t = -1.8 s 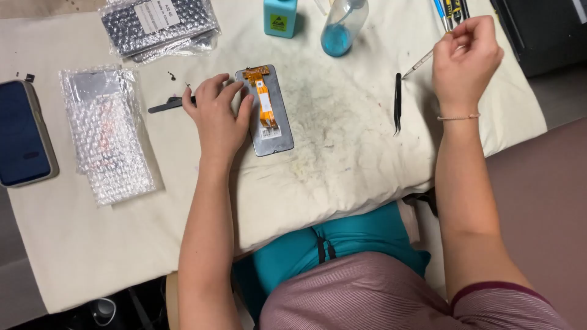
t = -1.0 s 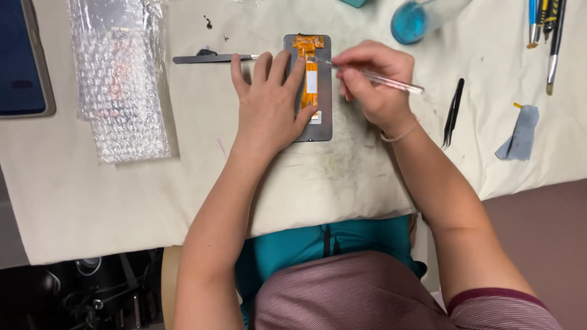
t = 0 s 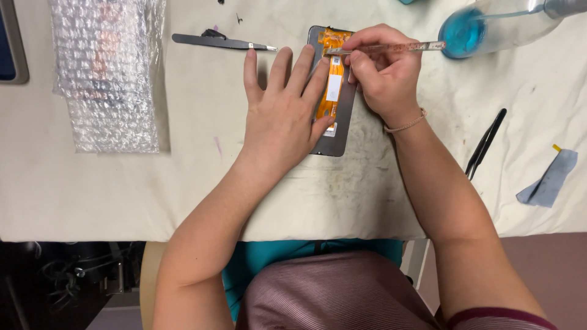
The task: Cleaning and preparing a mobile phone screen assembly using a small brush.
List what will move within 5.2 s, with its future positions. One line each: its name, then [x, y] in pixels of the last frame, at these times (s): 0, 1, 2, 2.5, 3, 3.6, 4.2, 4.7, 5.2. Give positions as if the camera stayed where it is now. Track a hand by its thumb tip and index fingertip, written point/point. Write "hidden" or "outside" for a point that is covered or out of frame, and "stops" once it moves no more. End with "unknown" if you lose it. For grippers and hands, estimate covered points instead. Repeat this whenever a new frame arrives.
left hand: [331, 118]/[323, 60] [332, 126]/[335, 69] [333, 127]/[333, 69] [333, 125]/[333, 69] [333, 126]/[333, 69] stops
right hand: [355, 50]/[346, 49] [356, 56]/[346, 54] [361, 51]/[346, 48] [357, 43]/[343, 40] [354, 42]/[341, 38] [361, 39]/[347, 37] [362, 39]/[349, 35] [364, 43]/[350, 37] [368, 44]/[354, 42]

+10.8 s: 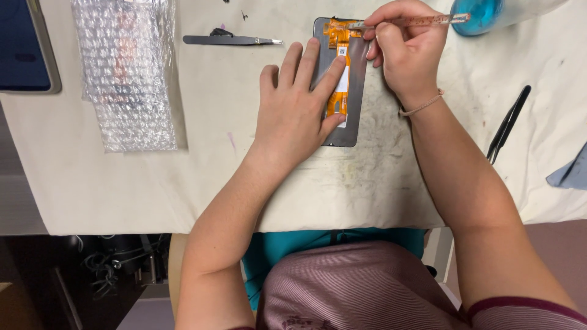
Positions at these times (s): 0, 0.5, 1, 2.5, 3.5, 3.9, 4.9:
small brush with clear pinkish handle: [409, 22] [415, 19] [417, 20] [402, 58] [399, 52] [396, 59] [401, 62]
left hand: [343, 117]/[339, 58] [343, 117]/[338, 58] [343, 117]/[339, 57] [342, 117]/[338, 60] [340, 118]/[327, 62] stops
right hand: [384, 28]/[368, 25] [389, 27]/[373, 24] [391, 25]/[376, 26] [381, 55]/[365, 49] [380, 47]/[381, 48] [378, 52]/[379, 55] [385, 60]/[375, 60]

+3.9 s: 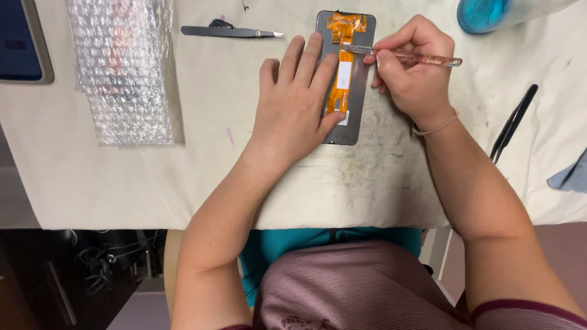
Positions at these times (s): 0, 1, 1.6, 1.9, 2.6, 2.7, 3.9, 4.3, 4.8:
small brush with clear pinkish handle: [402, 55] [407, 59] [410, 59] [410, 69] [411, 74] [411, 75] [403, 81] stops
left hand: [342, 116]/[331, 57] [342, 116]/[332, 56] [344, 117]/[339, 50] [345, 115]/[342, 50] [344, 116]/[341, 50] [343, 115]/[341, 50] [345, 117]/[335, 48] stops
right hand: [383, 48]/[385, 51] [390, 57]/[380, 56] [394, 54]/[386, 53] [393, 63]/[387, 62] [394, 72]/[387, 71] [393, 75]/[386, 74] [385, 80]/[380, 79] [383, 82]/[377, 82] [383, 76]/[379, 75]

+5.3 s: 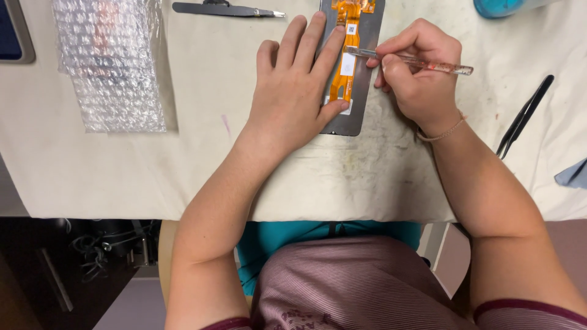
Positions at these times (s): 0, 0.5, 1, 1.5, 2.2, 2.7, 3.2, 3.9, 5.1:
small brush with clear pinkish handle: [408, 60] [406, 71] [403, 77] [400, 82] [398, 84] [395, 90] [394, 91] [408, 77] [409, 88]
left hand: [346, 106]/[339, 30] [346, 108]/[338, 31] [346, 107]/[351, 34] [348, 111]/[350, 33] [326, 100]/[344, 37] [320, 101]/[343, 38] [329, 91]/[343, 39] stops
right hand: [389, 55]/[384, 55] [385, 67]/[380, 67] [380, 75]/[376, 77] [379, 81]/[372, 85] [378, 83]/[372, 87] [376, 94]/[366, 96] [372, 94]/[365, 96] [388, 75]/[384, 75] [387, 95]/[381, 97]

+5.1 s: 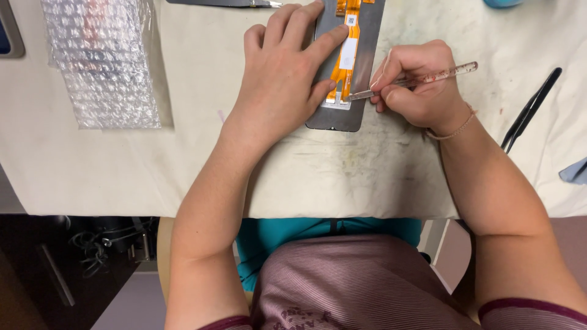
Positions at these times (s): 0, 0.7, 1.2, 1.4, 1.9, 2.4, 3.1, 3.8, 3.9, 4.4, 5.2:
small brush with clear pinkish handle: [411, 82] [437, 34] [431, 28] [437, 48] [406, 51] [412, 42] [409, 46] [409, 26] [404, 33] [398, 38] [395, 37]
phone screen assembly with orange flex cable: [344, 56] [341, 69] [333, 114] [329, 112] [328, 108] stops
left hand: [328, 82]/[344, 28] [321, 91]/[339, 47] [340, 45]/[336, 55] [322, 38]/[318, 42] [331, 55]/[318, 29] [324, 80]/[321, 24] [325, 80]/[317, 26] [325, 80]/[317, 23] [324, 80]/[317, 22] [325, 81]/[316, 17] [326, 83]/[314, 16]
right hand: [388, 89]/[382, 91] [433, 17]/[440, 6] [412, 22]/[416, 5] [426, 42]/[417, 27] [396, 49]/[381, 43] [401, 42]/[387, 38] [397, 48]/[382, 43] [397, 34]/[380, 26] [394, 37]/[380, 37] [387, 40]/[372, 38] [386, 42]/[376, 33]

